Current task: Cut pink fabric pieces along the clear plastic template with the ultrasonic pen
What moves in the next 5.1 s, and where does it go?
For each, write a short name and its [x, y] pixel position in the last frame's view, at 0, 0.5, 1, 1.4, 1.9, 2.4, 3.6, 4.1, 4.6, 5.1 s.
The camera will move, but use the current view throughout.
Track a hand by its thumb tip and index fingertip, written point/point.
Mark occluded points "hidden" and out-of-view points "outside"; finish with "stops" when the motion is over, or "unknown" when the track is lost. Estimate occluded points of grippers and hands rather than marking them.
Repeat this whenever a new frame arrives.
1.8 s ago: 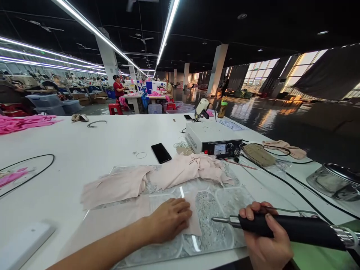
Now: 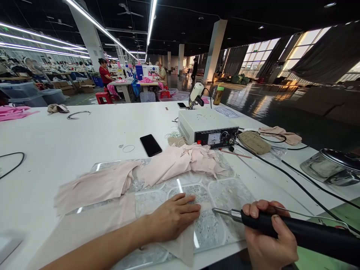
black ultrasonic cutting pen: [296, 233] [296, 232] [297, 230] [297, 230] [295, 227] [293, 226] [294, 226] [293, 226] [292, 224] [289, 218]
right hand: [272, 217]/[274, 209] [272, 215]/[273, 207] [271, 215]/[271, 206] [272, 214]/[273, 207] [269, 212]/[270, 204] [267, 211]/[269, 205] [268, 211]/[269, 205] [266, 211]/[267, 205] [262, 209]/[264, 206] [259, 204]/[261, 201]

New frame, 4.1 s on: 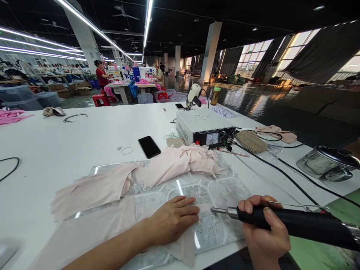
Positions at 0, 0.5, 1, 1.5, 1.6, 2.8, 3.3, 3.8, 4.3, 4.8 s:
black ultrasonic cutting pen: [291, 223] [289, 221] [286, 215] [282, 214] [282, 214] [266, 205] [276, 213] [273, 213] [283, 216] [274, 207]
left hand: [194, 224]/[201, 222] [194, 222]/[201, 222] [194, 223]/[201, 222] [194, 223]/[200, 223] [194, 223]/[200, 222] [194, 225]/[199, 223] [194, 224]/[199, 223] [195, 225]/[200, 224] [194, 225]/[199, 224] [189, 226]/[195, 217]
right hand: [264, 209]/[265, 203] [261, 207]/[263, 204] [257, 202]/[260, 200] [256, 202]/[258, 199] [256, 202]/[259, 200] [239, 196]/[242, 196] [244, 202]/[246, 203] [242, 202]/[244, 203] [250, 203]/[252, 199] [242, 194]/[246, 192]

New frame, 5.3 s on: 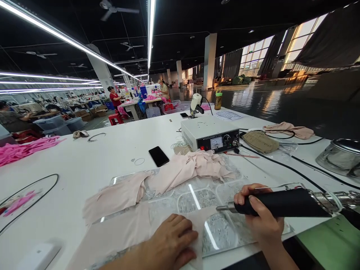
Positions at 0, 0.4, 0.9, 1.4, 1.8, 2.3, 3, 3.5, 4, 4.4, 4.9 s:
black ultrasonic cutting pen: [278, 204] [274, 206] [281, 218] [283, 228] [275, 235] [266, 226] [254, 211] [249, 209] [244, 204] [245, 202] [250, 206]
pale pink fabric piece: [166, 229] [155, 226] [153, 222] [154, 220] [154, 224] [153, 222] [153, 223] [152, 224] [153, 223] stops
left hand: [195, 254]/[199, 239] [185, 234]/[192, 228] [193, 233]/[200, 227] [197, 243]/[202, 223] [207, 257]/[209, 229] [211, 262]/[211, 232] [211, 264]/[211, 233] [211, 263]/[211, 233] [211, 260]/[211, 231] stops
right hand: [251, 195]/[253, 192] [246, 198]/[246, 194] [251, 210]/[251, 204] [253, 215]/[253, 210] [254, 220]/[255, 216] [253, 212]/[252, 209] [232, 202]/[235, 199] [226, 201]/[232, 201] [221, 198]/[223, 198] [219, 196]/[223, 198] [224, 199]/[226, 200]

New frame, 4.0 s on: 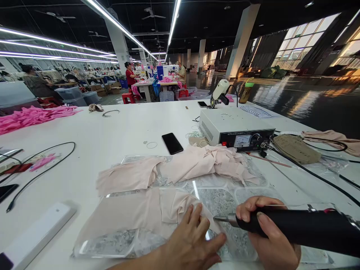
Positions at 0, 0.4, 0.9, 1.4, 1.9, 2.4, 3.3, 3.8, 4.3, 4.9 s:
black ultrasonic cutting pen: [295, 227] [297, 224] [304, 230] [314, 236] [313, 235] [286, 218] [276, 212] [275, 211] [316, 242] [313, 220]
pale pink fabric piece: [161, 208] [160, 208] [161, 206] [163, 205] [161, 204] [160, 208] [160, 210] [161, 209] [161, 211] [173, 215]
left hand: [221, 260]/[226, 234] [220, 259]/[225, 233] [220, 260]/[224, 233] [219, 256]/[224, 232] [220, 259]/[225, 233] [224, 262]/[226, 231] [223, 263]/[225, 232] [224, 262]/[225, 232] [209, 241]/[216, 224] [198, 212]/[199, 209]
right hand: [256, 208]/[260, 209] [253, 206]/[259, 209] [261, 211]/[263, 212] [270, 214]/[271, 216] [269, 214]/[270, 217] [249, 201]/[252, 204] [240, 195]/[244, 198] [237, 195]/[242, 199] [275, 218]/[279, 217] [270, 199]/[273, 196]

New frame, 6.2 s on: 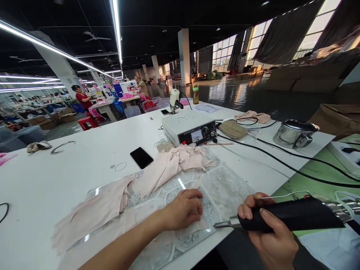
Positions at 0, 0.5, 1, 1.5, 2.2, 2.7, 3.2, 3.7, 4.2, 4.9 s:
black ultrasonic cutting pen: [287, 215] [286, 222] [282, 221] [281, 222] [281, 231] [277, 229] [272, 224] [270, 224] stops
pale pink fabric piece: [166, 229] [165, 226] [164, 226] [163, 222] [161, 224] stops
left hand: [198, 220]/[201, 217] [199, 215]/[201, 216] [198, 213]/[200, 214] [201, 225]/[205, 228] [199, 228]/[202, 229] stops
right hand: [261, 208]/[259, 200] [261, 212]/[260, 205] [257, 210]/[257, 203] [256, 212]/[255, 205] [258, 219]/[259, 213] [260, 219]/[260, 212] [252, 213]/[252, 209] [249, 213]/[249, 210] [248, 212]/[248, 210] [243, 213]/[245, 214]

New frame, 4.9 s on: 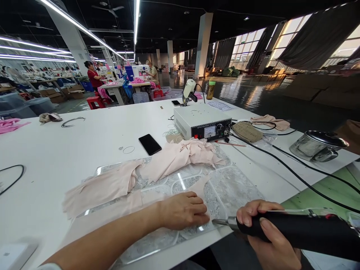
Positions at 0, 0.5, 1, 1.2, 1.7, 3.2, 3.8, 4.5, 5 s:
black ultrasonic cutting pen: [292, 229] [300, 231] [301, 233] [303, 233] [292, 232] [272, 218] [272, 214] [272, 206] [288, 219]
left hand: [205, 219]/[205, 220] [206, 220]/[208, 218] [204, 216]/[210, 216] [203, 216]/[209, 215] [202, 219]/[207, 217] [198, 218]/[206, 220] [199, 219]/[206, 220] [200, 220]/[206, 220] [201, 223]/[209, 218]
right hand: [262, 214]/[264, 215] [263, 214]/[263, 213] [265, 214]/[264, 213] [264, 215]/[263, 214] [270, 217]/[270, 217] [258, 207]/[259, 207] [251, 202]/[254, 204] [244, 197]/[248, 198] [252, 203]/[252, 203]

